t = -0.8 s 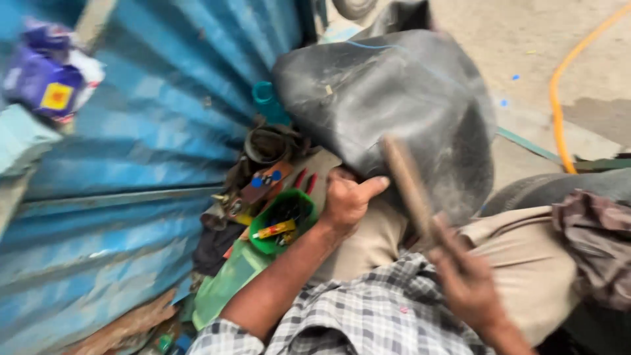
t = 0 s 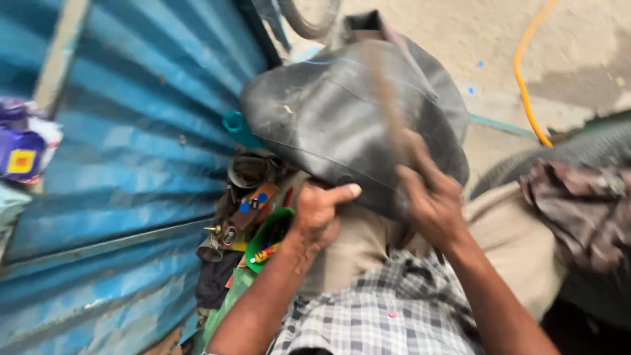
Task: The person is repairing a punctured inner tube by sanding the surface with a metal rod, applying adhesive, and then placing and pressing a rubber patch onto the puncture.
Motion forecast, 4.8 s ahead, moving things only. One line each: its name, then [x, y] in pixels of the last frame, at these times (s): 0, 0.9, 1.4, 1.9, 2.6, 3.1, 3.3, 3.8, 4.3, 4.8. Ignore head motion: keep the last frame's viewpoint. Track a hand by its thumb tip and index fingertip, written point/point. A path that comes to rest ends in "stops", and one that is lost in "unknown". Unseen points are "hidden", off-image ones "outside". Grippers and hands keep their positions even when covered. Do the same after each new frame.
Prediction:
metal rasp file: [388, 113] [382, 118] [383, 108] [385, 115] [393, 202] [396, 203] [370, 123] [368, 118] [366, 113] [372, 123]
black rubber inner tube: [360, 118] [377, 117] [381, 115] [373, 114] [361, 117] [365, 114] [375, 118] [370, 115] [362, 113] [362, 122]
left hand: [358, 186]/[357, 157] [367, 190]/[367, 168] [374, 190]/[375, 170] [368, 189]/[366, 166] [364, 187]/[363, 166] [368, 190]/[367, 179] [371, 187]/[371, 178] stops
right hand: [413, 185]/[420, 149] [407, 188]/[413, 153] [407, 182]/[418, 147] [409, 193]/[415, 156] [422, 235]/[425, 200] [411, 245]/[416, 211] [400, 189]/[408, 155] [396, 184]/[405, 147] [395, 187]/[404, 153] [395, 193]/[404, 156]

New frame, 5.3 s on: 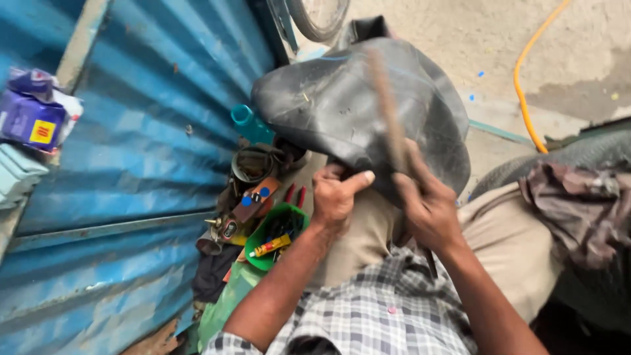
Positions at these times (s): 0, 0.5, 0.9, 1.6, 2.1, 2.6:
metal rasp file: [390, 118] [417, 126] [381, 103] [420, 164] [385, 160] [374, 152]
black rubber inner tube: [368, 111] [381, 115] [375, 108] [370, 115] [373, 114] [359, 113]
right hand: [403, 184]/[413, 149] [416, 189]/[429, 158] [401, 170]/[412, 136] [435, 217]/[442, 185] [405, 214]/[410, 180] [399, 210]/[402, 177]

